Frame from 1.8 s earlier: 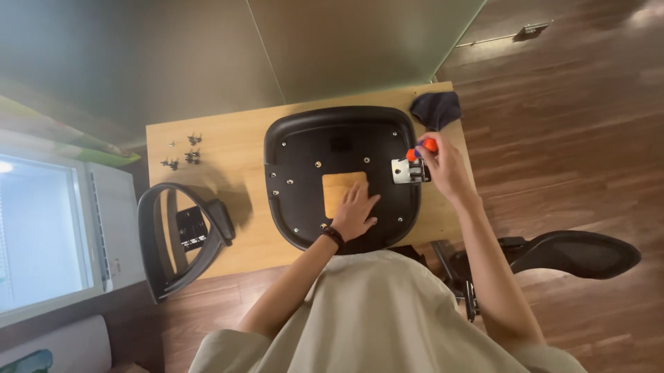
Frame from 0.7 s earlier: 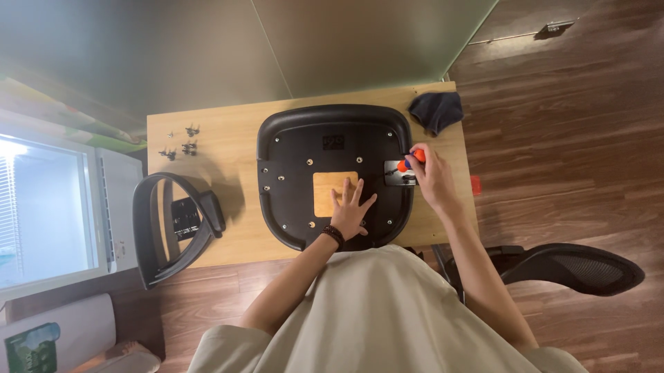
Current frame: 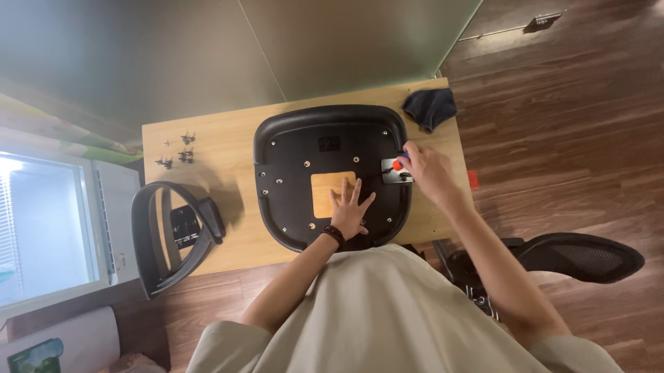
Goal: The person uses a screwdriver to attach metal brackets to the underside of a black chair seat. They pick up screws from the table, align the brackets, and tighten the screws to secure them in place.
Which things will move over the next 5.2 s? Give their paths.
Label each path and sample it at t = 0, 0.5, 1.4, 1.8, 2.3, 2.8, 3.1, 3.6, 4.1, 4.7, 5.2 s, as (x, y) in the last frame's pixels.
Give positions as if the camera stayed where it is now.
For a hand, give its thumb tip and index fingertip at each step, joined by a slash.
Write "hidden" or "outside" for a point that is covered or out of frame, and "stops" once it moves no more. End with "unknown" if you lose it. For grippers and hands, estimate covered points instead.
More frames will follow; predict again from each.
right hand: (398, 158)/(407, 154) (397, 165)/(404, 148) (408, 158)/(424, 151) (400, 160)/(399, 137) (403, 153)/(411, 137) (403, 146)/(405, 133) (411, 145)/(411, 135) (416, 149)/(417, 138) (412, 151)/(412, 143) (416, 145)/(414, 137) (414, 146)/(414, 134)

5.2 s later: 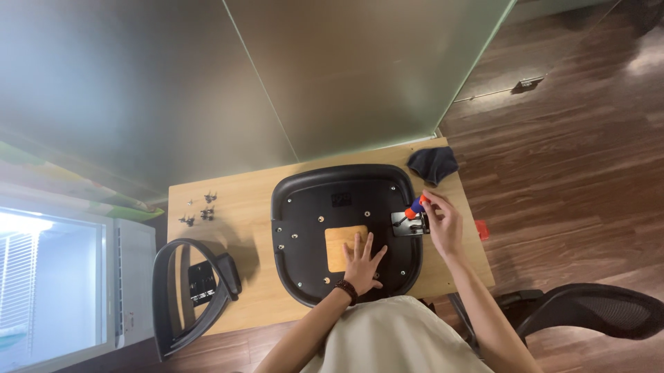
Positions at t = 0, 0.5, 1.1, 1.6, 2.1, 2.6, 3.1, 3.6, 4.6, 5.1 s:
right hand: (424, 201)/(423, 190) (412, 204)/(417, 195) (413, 206)/(415, 200) (412, 207)/(410, 198) (413, 205)/(411, 198) (412, 205)/(411, 196) (411, 207)/(407, 199) (420, 202)/(412, 193) (423, 203)/(417, 193) (416, 206)/(416, 194)

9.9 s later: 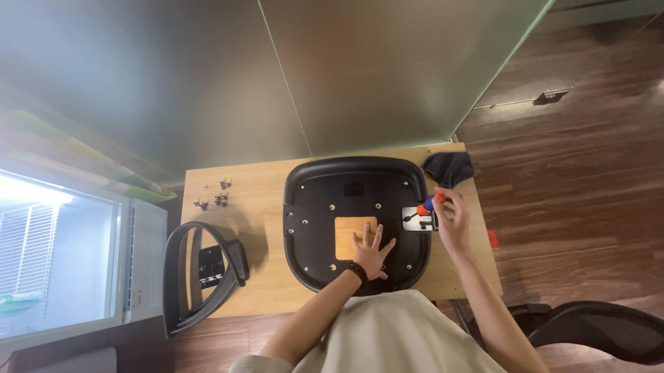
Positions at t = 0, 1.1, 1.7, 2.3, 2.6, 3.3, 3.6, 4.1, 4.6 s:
orange and blue screwdriver: (427, 205) (427, 203) (424, 205) (425, 205) (425, 208) (427, 207) (410, 204) (353, 216) (349, 216)
small black screw: (407, 219) (407, 219) (407, 219) hidden hidden hidden (381, 221) (265, 215) (258, 205)
left hand: (386, 279)/(395, 239) (385, 279)/(394, 239) (385, 280)/(394, 239) (417, 224)/(415, 209) (411, 216)/(414, 214) (409, 217)/(408, 213) (382, 226)/(380, 223) (270, 217)/(270, 213) (249, 204)/(244, 197)
right hand: (435, 198)/(435, 189) (431, 197)/(438, 186) (431, 199)/(437, 187) (431, 205)/(431, 192) (424, 208)/(424, 198) (427, 206)/(423, 196) (423, 196)/(419, 183) (362, 205)/(358, 194) (360, 205)/(357, 196)

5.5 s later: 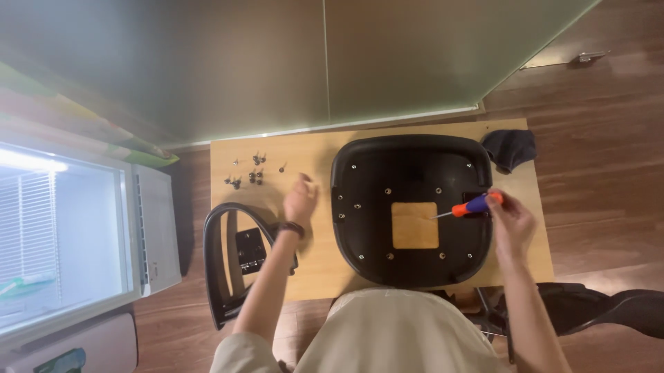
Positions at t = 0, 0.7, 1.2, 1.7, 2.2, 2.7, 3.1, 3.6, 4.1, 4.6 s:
orange and blue screwdriver: (469, 207) (517, 200) (522, 198) (522, 199) (520, 198) (506, 206) (514, 199) (501, 205) (508, 203) (514, 202)
left hand: (317, 186)/(308, 180) (465, 259)/(475, 236) (451, 259)/(464, 234) (438, 269)/(466, 234) stops
right hand: (488, 198)/(495, 192) (531, 193)/(538, 189) (534, 189)/(533, 184) (533, 189)/(532, 185) (531, 190)/(531, 186) (509, 208)/(508, 196) (519, 194)/(518, 185) (502, 204)/(501, 193) (510, 204)/(510, 191) (520, 201)/(519, 189)

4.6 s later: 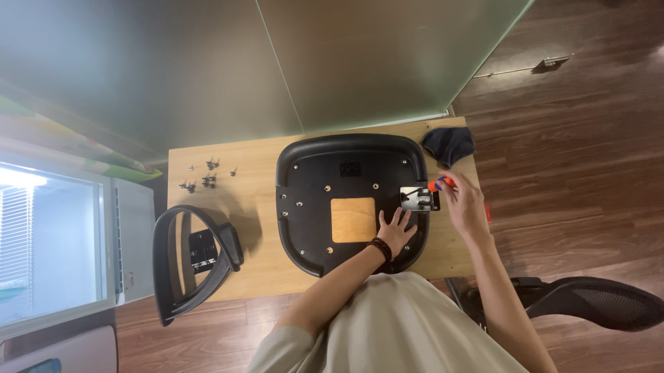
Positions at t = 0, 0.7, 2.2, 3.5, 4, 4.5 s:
right hand: (440, 184)/(441, 173) (444, 177)/(460, 153) (450, 176)/(445, 160) (464, 175)/(469, 164) stops

